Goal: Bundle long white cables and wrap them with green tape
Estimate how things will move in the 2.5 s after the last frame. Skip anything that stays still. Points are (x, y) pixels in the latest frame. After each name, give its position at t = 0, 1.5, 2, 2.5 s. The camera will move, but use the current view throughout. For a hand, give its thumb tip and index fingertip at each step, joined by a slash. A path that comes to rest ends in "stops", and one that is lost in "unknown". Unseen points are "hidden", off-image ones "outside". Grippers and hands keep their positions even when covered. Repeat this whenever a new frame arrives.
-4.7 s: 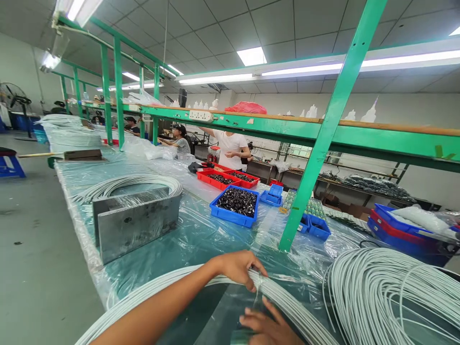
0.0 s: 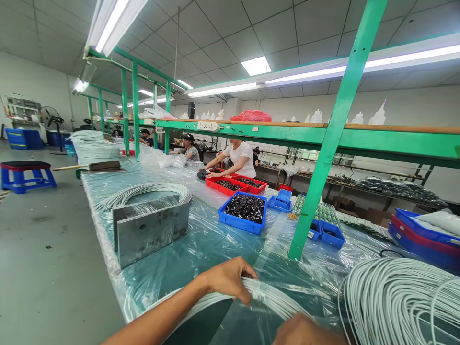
bundle of long white cables: (241, 289) (184, 302) (210, 298) (237, 293)
left hand: (247, 304)/(253, 297) (245, 301)/(260, 286) unknown

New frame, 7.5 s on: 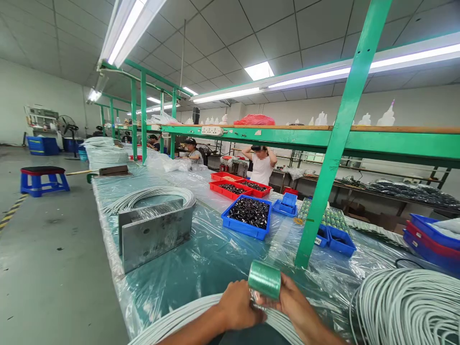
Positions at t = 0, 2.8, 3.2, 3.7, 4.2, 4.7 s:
bundle of long white cables: hidden (253, 307) (220, 314) (225, 326) outside hidden
roll of green tape: (264, 279) (318, 297) (318, 297) (318, 297) (318, 297) hidden
right hand: (264, 274)/(261, 270) (275, 281)/(270, 263) (259, 324)/(241, 285) (251, 308)/(227, 289) outside/(195, 325) unknown

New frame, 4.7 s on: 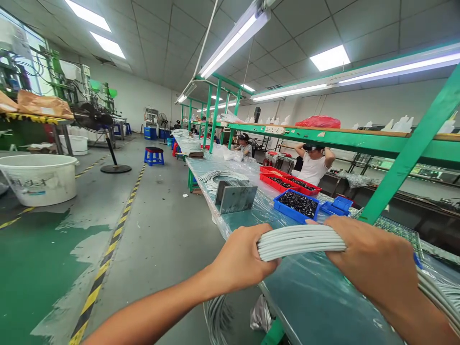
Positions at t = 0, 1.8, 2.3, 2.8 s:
bundle of long white cables: (298, 240) (270, 227) (191, 153) (204, 128)
right hand: (325, 226)/(332, 240) (345, 266)/(335, 269) (246, 184)/(245, 187) (229, 153)/(230, 155)

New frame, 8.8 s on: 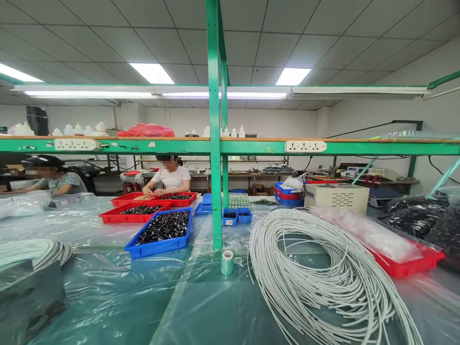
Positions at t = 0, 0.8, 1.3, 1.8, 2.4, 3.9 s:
roll of green tape: (227, 262) (227, 262) (227, 262) (227, 262) (230, 247) (229, 247)
large coil of loose white cables: (316, 273) (316, 273) (306, 255) (296, 244) (292, 240) (288, 240)

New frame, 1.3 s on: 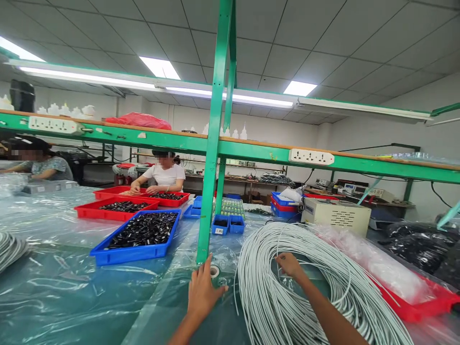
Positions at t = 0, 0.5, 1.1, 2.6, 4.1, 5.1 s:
roll of green tape: (213, 275) (213, 275) (216, 264) stops
large coil of loose white cables: (305, 286) (296, 273) (290, 264) (285, 263) stops
left hand: (218, 284)/(212, 257) (219, 271)/(212, 250) stops
right hand: (273, 255)/(276, 259) (262, 240)/(267, 248) (282, 246)/(265, 224) (282, 244)/(268, 227) (285, 243)/(270, 225) (283, 244)/(273, 228)

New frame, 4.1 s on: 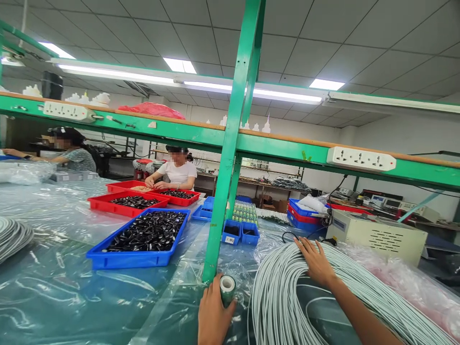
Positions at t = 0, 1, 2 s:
large coil of loose white cables: (323, 299) (321, 299) (317, 291)
right hand: (313, 267)/(294, 240) (311, 267)/(298, 244) (316, 242)/(317, 246)

